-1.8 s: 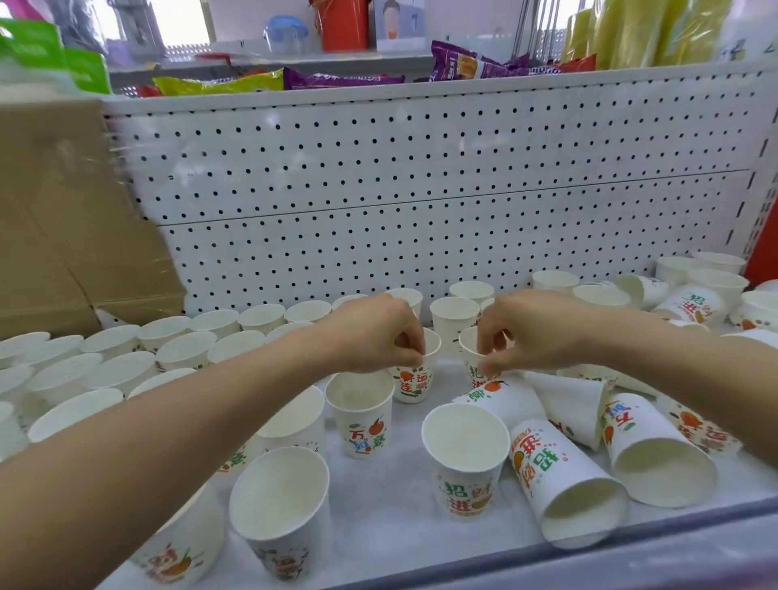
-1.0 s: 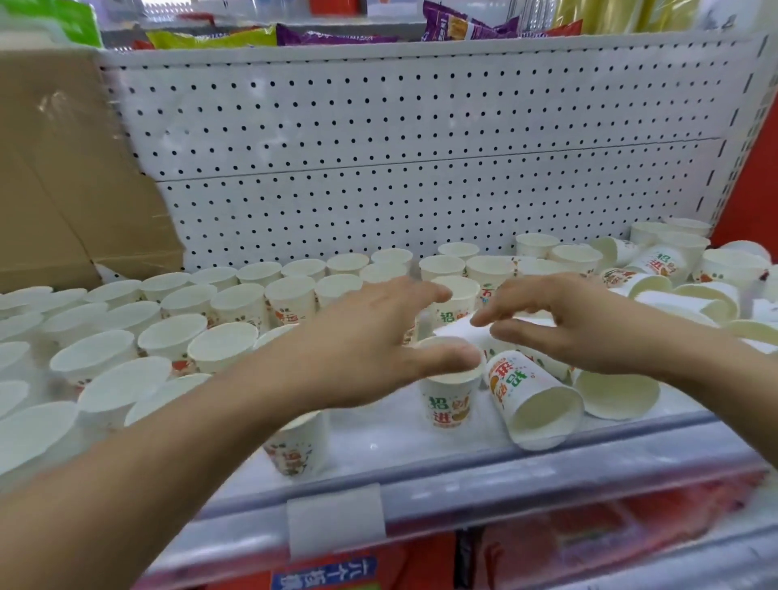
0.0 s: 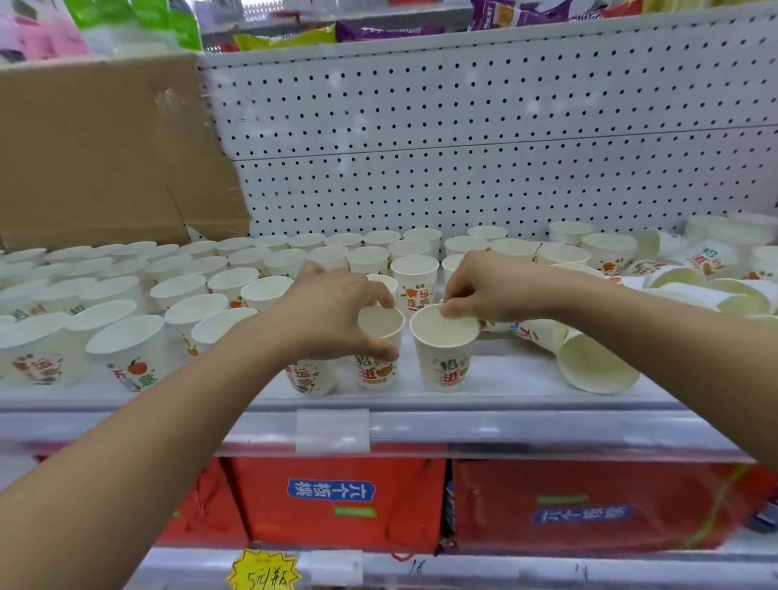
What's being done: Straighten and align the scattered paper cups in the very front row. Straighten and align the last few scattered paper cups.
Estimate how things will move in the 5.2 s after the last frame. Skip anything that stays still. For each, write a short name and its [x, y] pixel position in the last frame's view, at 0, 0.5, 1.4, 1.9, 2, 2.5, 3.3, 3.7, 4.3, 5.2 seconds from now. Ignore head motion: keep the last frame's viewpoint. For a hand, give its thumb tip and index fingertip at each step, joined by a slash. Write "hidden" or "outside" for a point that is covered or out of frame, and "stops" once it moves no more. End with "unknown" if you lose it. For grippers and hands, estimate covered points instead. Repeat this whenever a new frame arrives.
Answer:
printed white paper cup: [444, 347] [431, 357] stops
printed white paper cup: [475, 306] [475, 306] [447, 309] [458, 304] [453, 302] [451, 297] [449, 298] [449, 298] hidden hidden
printed white paper cup: [537, 332] [537, 332] [532, 310] [513, 311] [506, 313] [503, 306] [508, 292] stops
printed white paper cup: [593, 359] [593, 359] [593, 359] [593, 359] [593, 359] [593, 359] [593, 359] [579, 336] [517, 346] [480, 346]
printed white paper cup: [576, 288] [576, 288] [576, 288] [576, 288] [576, 288] [576, 288] [576, 288] [587, 293] [584, 318] [556, 333]
left hand: [405, 350]/[395, 301] [443, 307]/[433, 268] [465, 302]/[476, 305] [437, 279]/[445, 284] [429, 281]/[439, 285] [429, 296]/[436, 295] [610, 355]/[528, 309] [587, 365]/[554, 312] [528, 350]/[578, 291] [545, 339]/[485, 293]
right hand: [444, 309]/[461, 325] [516, 231]/[528, 256] [553, 278]/[547, 283] [514, 269]/[506, 276] [504, 270]/[491, 278] [510, 294]/[505, 296] [608, 284]/[590, 262] [585, 288]/[581, 287] [588, 316]/[570, 275] [561, 337]/[533, 279]

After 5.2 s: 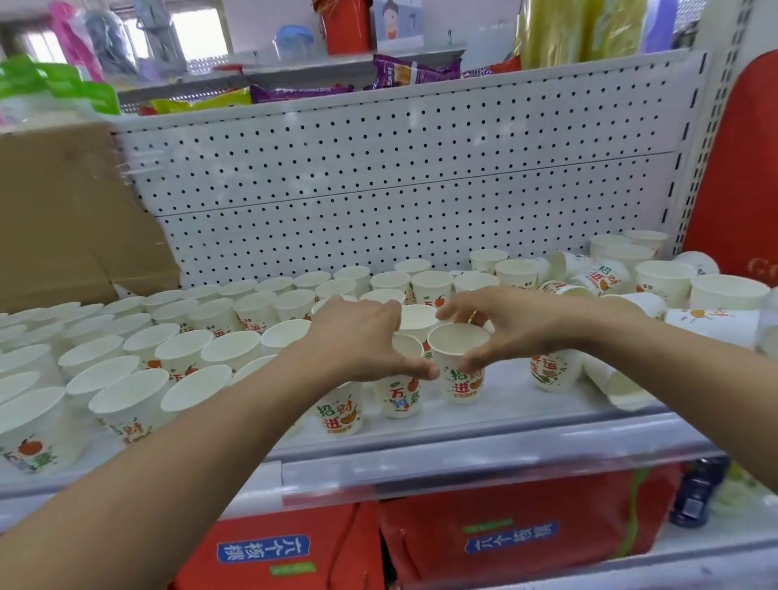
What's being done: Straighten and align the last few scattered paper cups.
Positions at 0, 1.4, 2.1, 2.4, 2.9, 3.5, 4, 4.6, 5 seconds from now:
printed white paper cup: [399, 380] [361, 401] [361, 401] [361, 401] [361, 401] [361, 401] [361, 401] hidden hidden
printed white paper cup: [459, 361] [439, 364] stops
printed white paper cup: [556, 367] [469, 319] [457, 311] stops
left hand: [440, 371]/[392, 330] [489, 301]/[448, 281] [477, 301]/[441, 274] [478, 300]/[443, 275] [456, 267]/[449, 263] [457, 284]/[456, 267] [442, 256]/[443, 250] [455, 267]/[452, 268] [537, 261]/[528, 237]
right hand: [455, 367]/[432, 313] [521, 330]/[525, 292] [541, 335]/[475, 297] [520, 339]/[484, 301] [506, 243]/[499, 242] [464, 267]/[459, 263] [469, 243]/[478, 243] [488, 221]/[494, 229] [547, 260]/[527, 243]

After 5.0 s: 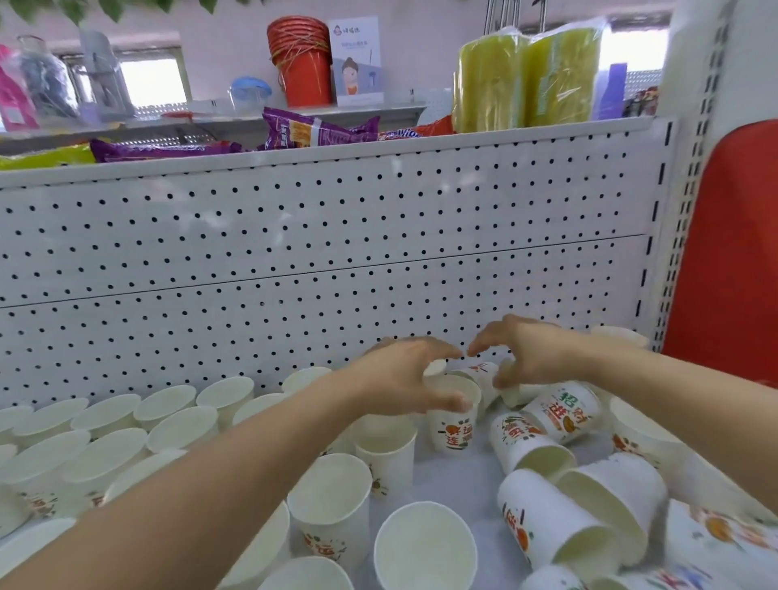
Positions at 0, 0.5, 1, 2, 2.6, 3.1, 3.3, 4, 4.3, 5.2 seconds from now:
printed white paper cup: [452, 414] [431, 422] [427, 422] [440, 439] stops
printed white paper cup: [481, 381] [462, 391] [469, 383] [460, 369] stops
printed white paper cup: outside outside outside outside [489, 574] outside outside outside outside outside
left hand: [471, 399]/[464, 350] [452, 413]/[442, 379] [447, 413]/[433, 377] outside/[604, 556] [562, 584]/[594, 578] [534, 565]/[576, 539] outside/[564, 577] outside outside [525, 475]/[524, 462]
right hand: [492, 381]/[466, 352] [469, 407]/[455, 382] [460, 370]/[477, 365] [611, 513]/[559, 479] outside outside outside outside outside [657, 504]/[625, 475]

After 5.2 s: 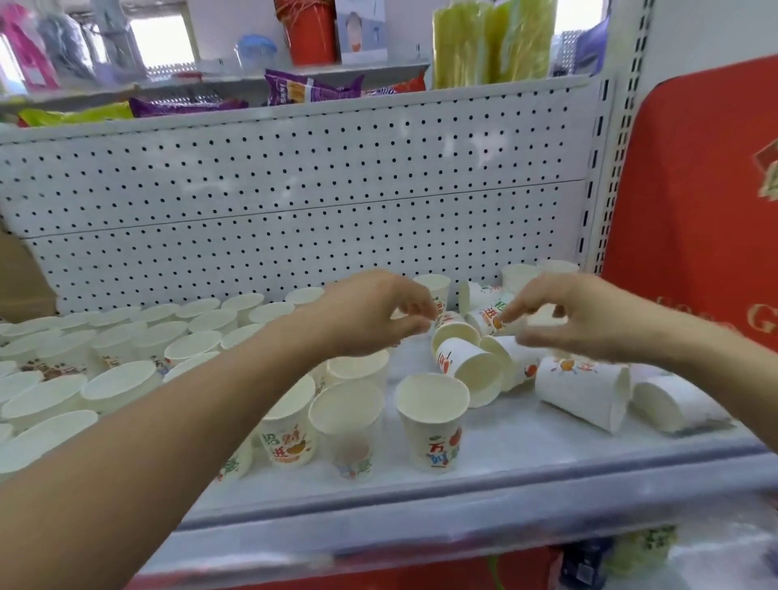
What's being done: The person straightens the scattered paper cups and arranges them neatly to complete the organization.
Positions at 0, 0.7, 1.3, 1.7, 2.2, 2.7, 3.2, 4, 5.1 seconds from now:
printed white paper cup: [468, 369] [478, 302] [452, 324] [450, 319] [444, 326] stops
printed white paper cup: [452, 333] [426, 324] [402, 353] [407, 354] [402, 358] stops
printed white paper cup: [480, 297] hidden hidden hidden hidden [487, 291] [484, 281] [472, 278] [472, 278]
left hand: [431, 320]/[435, 318] [417, 288]/[419, 294] [402, 312]/[403, 313] [432, 343]/[417, 312] [434, 334]/[420, 303] [470, 279]/[456, 285] [478, 271]/[473, 270] [510, 316]/[498, 288] [479, 295]/[476, 291]
right hand: [513, 337]/[498, 324] [479, 272]/[482, 276] [472, 290]/[467, 300] [465, 323]/[453, 319] [446, 268]/[439, 267] [540, 267]/[528, 265] [534, 258]/[527, 264] [542, 285]/[527, 287] [558, 283]/[539, 292]

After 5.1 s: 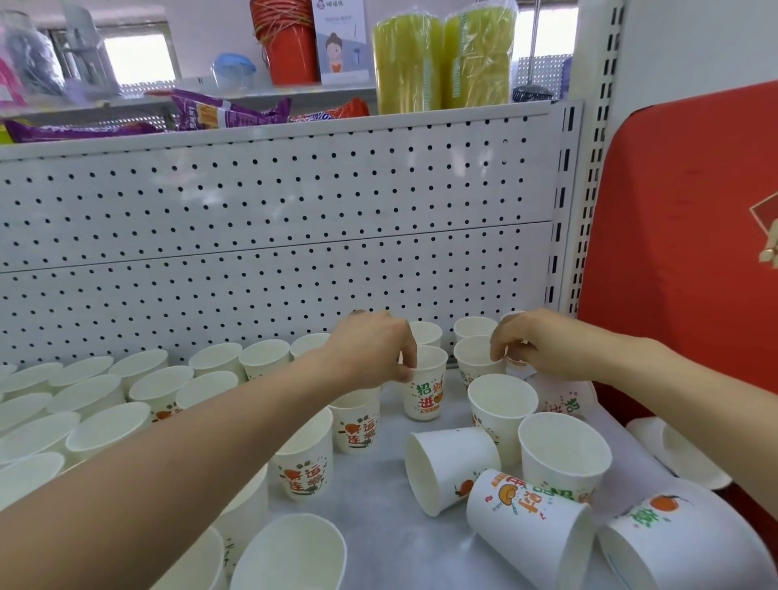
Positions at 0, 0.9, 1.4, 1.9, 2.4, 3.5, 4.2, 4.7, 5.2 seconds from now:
printed white paper cup: [451, 467] [451, 467] [438, 481] [389, 434] [367, 486] hidden hidden hidden hidden
printed white paper cup: [502, 414] [502, 414] [487, 420] [466, 420] [447, 448] hidden [418, 429] stops
printed white paper cup: [563, 459] [563, 459] [563, 459] [563, 459] [563, 459] [563, 459] [530, 478] [531, 503] [504, 474]
printed white paper cup: [530, 529] [530, 529] [530, 529] [530, 529] [530, 529] [516, 572] [463, 519] [468, 553] [468, 553]
printed white paper cup: [563, 398] [563, 398] [563, 398] [563, 398] [563, 398] [563, 398] [563, 398] [563, 398] [541, 385]
left hand: [416, 366]/[415, 359] [474, 435]/[453, 407] [441, 494]/[424, 421] [410, 424]/[395, 383] [424, 435]/[364, 407] outside/[560, 490] [476, 535]/[449, 524] [538, 497]/[495, 441] [541, 474]/[521, 409]
right hand: [516, 349]/[493, 360] [492, 354]/[482, 358] [473, 413]/[474, 381] [470, 409]/[470, 410] [453, 442]/[447, 431] [536, 436]/[513, 400] [523, 482]/[499, 407] [569, 324]/[586, 343] [553, 369]/[559, 379]

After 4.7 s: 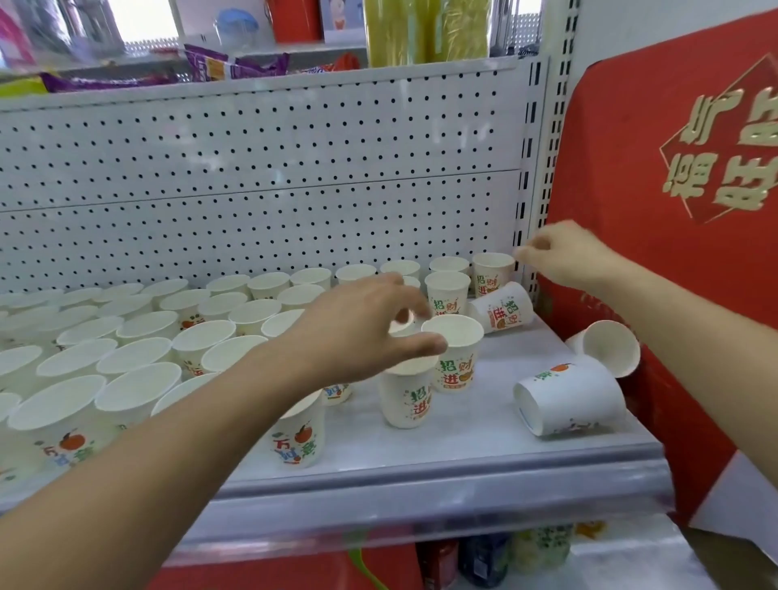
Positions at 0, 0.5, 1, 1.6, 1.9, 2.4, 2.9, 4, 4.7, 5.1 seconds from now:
printed white paper cup: [501, 309] [491, 300] [482, 317] stops
printed white paper cup: [569, 397] [569, 397] [569, 397] [584, 392] [584, 389] [580, 382] [573, 391] [559, 384] [532, 402] [533, 407]
printed white paper cup: [607, 347] [607, 347] [607, 347] hidden hidden hidden hidden hidden [564, 364] [576, 372]
left hand: [453, 341]/[434, 317] [473, 350]/[467, 311] [532, 354]/[523, 290] [603, 426]/[585, 350] [607, 423]/[583, 347] [601, 416]/[572, 340] [601, 418]/[555, 336] [589, 403]/[556, 336] [555, 413]/[523, 372] [564, 391]/[546, 363]
right hand: [513, 249]/[528, 266] [502, 289]/[507, 297] [599, 306]/[550, 283] [634, 344]/[586, 346] [641, 399]/[599, 374] [666, 427]/[623, 402] [684, 496]/[653, 424] [615, 423]/[593, 411] [581, 344]/[573, 351] [573, 368]/[579, 363]

